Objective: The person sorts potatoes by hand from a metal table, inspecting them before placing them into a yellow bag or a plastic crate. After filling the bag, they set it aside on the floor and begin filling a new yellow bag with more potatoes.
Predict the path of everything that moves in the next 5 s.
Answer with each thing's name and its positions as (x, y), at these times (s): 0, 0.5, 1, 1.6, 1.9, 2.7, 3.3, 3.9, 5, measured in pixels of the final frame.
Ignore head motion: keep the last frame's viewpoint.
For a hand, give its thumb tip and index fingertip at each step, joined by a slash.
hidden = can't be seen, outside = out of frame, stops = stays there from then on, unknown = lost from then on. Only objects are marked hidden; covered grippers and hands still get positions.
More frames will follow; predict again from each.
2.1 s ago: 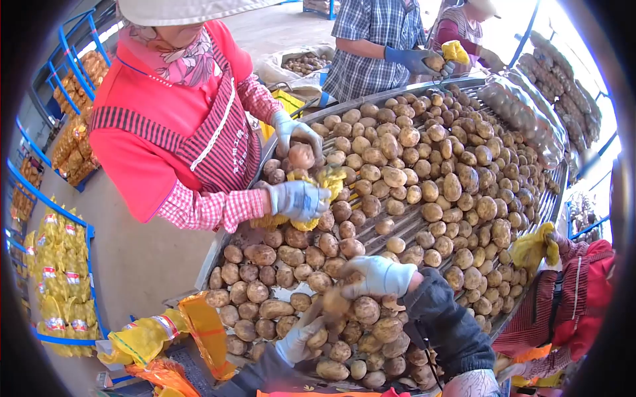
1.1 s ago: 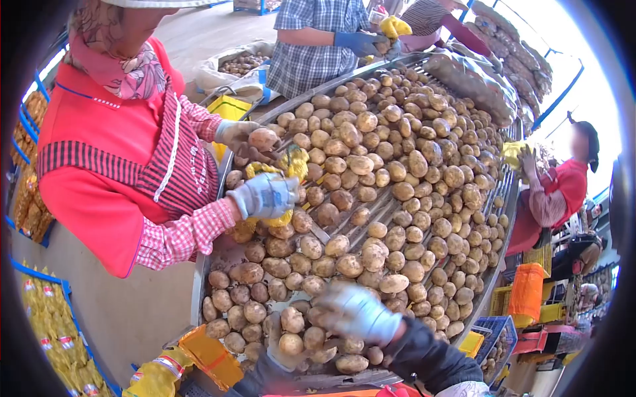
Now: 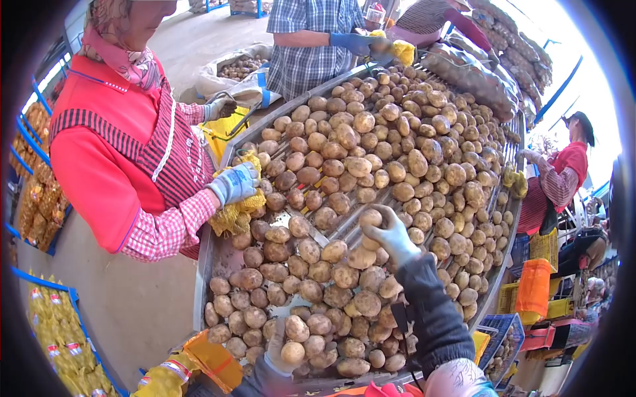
handful of potatoes: (302, 340) (323, 345) (313, 340) (304, 324) (301, 322) (295, 328) (278, 339) (328, 357) outside
left hand: (279, 317)/(312, 314) (332, 354)/(332, 326) (327, 341)/(321, 321) (313, 318)/(307, 297) (309, 318)/(303, 298) (294, 321)/(288, 301) (253, 316)/(275, 306) (289, 344)/(324, 339) outside
right hand: (362, 229)/(369, 207) (357, 360)/(365, 332) (370, 286)/(372, 274) (350, 219)/(352, 199) (356, 164)/(370, 149) (298, 205)/(297, 196) (308, 222)/(309, 208) (388, 346)/(361, 329) outside

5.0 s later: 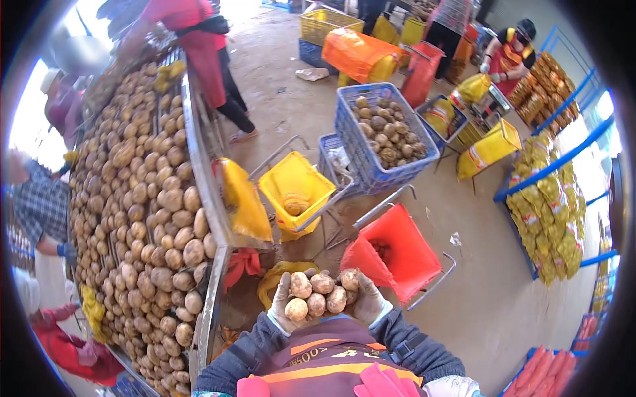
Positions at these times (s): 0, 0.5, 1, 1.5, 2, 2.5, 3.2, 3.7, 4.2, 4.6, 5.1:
handful of potatoes: (320, 294) (394, 257) (391, 240) hidden hidden hidden hidden hidden hidden hidden hidden
round brown potato: hidden hidden hidden hidden hidden hidden hidden hidden hidden (139, 381) (131, 305)
left hand: (282, 272)/(314, 269) (377, 230)/(392, 237) (310, 254)/(322, 255) (242, 314)/(254, 306) (172, 375)/(169, 371) (142, 369)/(136, 371) (185, 368)/(166, 354) (157, 393)/(151, 392) (155, 380)/(148, 376) (141, 380)/(135, 377) (137, 339)/(134, 329)
right hand: (364, 273)/(338, 278) (436, 251)/(419, 249) (421, 246)/(420, 252) (342, 195)/(343, 191) (174, 355)/(149, 341) (160, 372)/(146, 368) (142, 378)/(132, 369) (163, 374)/(145, 370) (152, 371)/(142, 365) (136, 377)/(134, 369) (121, 296)/(125, 296)

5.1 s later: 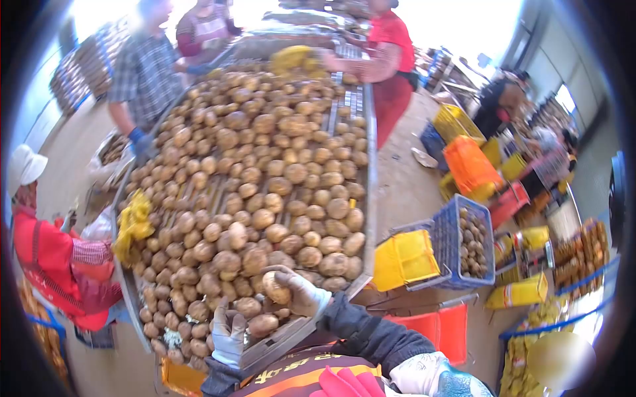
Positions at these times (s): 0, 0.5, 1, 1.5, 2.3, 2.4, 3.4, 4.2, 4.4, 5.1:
round brown potato: (277, 287) (472, 252) hidden hidden hidden hidden hidden hidden hidden hidden
left hand: (241, 317)/(227, 300) (294, 326)/(288, 308) (240, 353)/(230, 337) (160, 351)/(146, 342) (213, 370)/(193, 352) (209, 367)/(192, 352) (187, 345)/(176, 337) (200, 355)/(179, 342) (213, 345)/(212, 334) (177, 349)/(177, 348)
right hand: (278, 275)/(263, 271) (481, 247)/(472, 241) (248, 339)/(219, 324) (173, 328)/(160, 321) (231, 346)/(205, 335) (234, 351)/(207, 340) (227, 347)/(205, 333) (209, 323)/(198, 306) (208, 315)/(196, 294) (170, 305)/(169, 301)

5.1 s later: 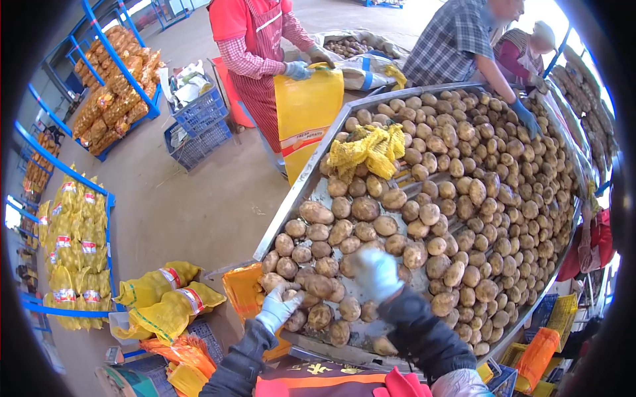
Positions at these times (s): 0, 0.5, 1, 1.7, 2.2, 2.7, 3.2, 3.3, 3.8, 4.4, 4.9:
large dark potato: (366, 208) (366, 208) (373, 226) (385, 258) (435, 319) outside hidden hidden hidden hidden hidden
small handful of pale potatoes: hidden (309, 299) (326, 302) (329, 319) (374, 349) (414, 369) (436, 384) (437, 380) (442, 396) hidden hidden
left hand: (302, 295)/(298, 289) (302, 276)/(316, 273) (323, 286)/(336, 279) (322, 303)/(335, 297) (377, 333)/(384, 328) (427, 356)/(427, 356) (451, 367)/(446, 375) (451, 366)/(447, 374) (435, 373)/(443, 364) (391, 358)/(403, 342) (324, 352)/(322, 337)
right hand: (352, 266)/(356, 263) (361, 205)/(365, 191) (354, 217)/(361, 192) (409, 249)/(384, 242) (455, 314)/(439, 302) outside (450, 384)/(460, 371) (459, 376)/(462, 366) (452, 395)/(451, 387) (495, 368)/(504, 365) (436, 235)/(456, 214)

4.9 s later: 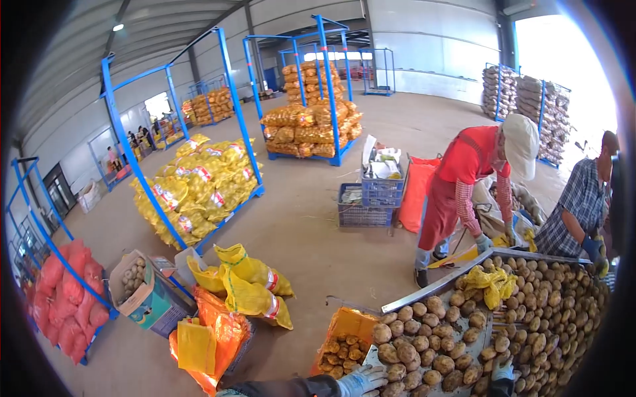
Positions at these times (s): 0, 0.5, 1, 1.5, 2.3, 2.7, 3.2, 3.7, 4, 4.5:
left hand: (376, 394)/(387, 382) outside/(397, 396) outside/(397, 388) outside/(399, 381) outside/(402, 378) (389, 396)/(401, 377) (389, 395)/(402, 377) outside/(401, 383) (411, 352)/(414, 334) (384, 367)/(388, 355)
right hand: (497, 361)/(517, 353) (437, 392)/(457, 376) (431, 388)/(449, 369) outside/(423, 376) outside/(423, 378) outside/(424, 377) outside/(424, 377) (408, 395)/(427, 375) (442, 341)/(457, 322) (408, 343)/(417, 325)

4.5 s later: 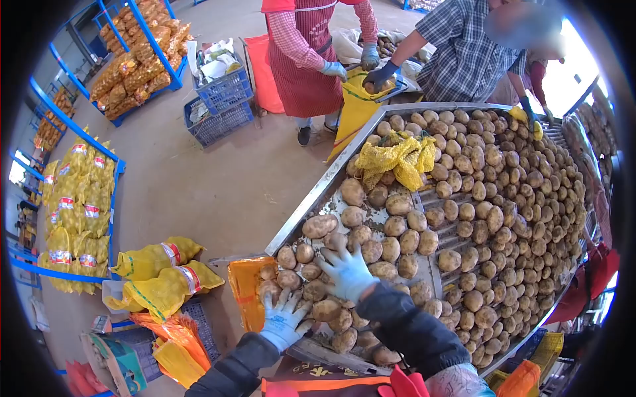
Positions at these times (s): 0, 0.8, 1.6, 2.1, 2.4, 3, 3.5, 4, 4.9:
pair of pale potatoes: hidden hidden hidden hidden hidden hidden (309, 313) (303, 304) (321, 303)
left hand: (312, 322)/(308, 305) (302, 316)/(304, 303) (319, 327)/(323, 301) (295, 323)/(292, 303) (282, 315)/(276, 296) (306, 326)/(310, 305) (314, 299)/(322, 299) (310, 287)/(315, 291) (316, 279)/(335, 283)
right hand: (322, 283)/(319, 255) (348, 293)/(348, 280) (368, 341)/(379, 309) (338, 325)/(331, 317) (410, 381)/(410, 374) (336, 290)/(337, 272) (321, 240)/(327, 217) (344, 286)/(343, 258) (397, 254)/(408, 234)

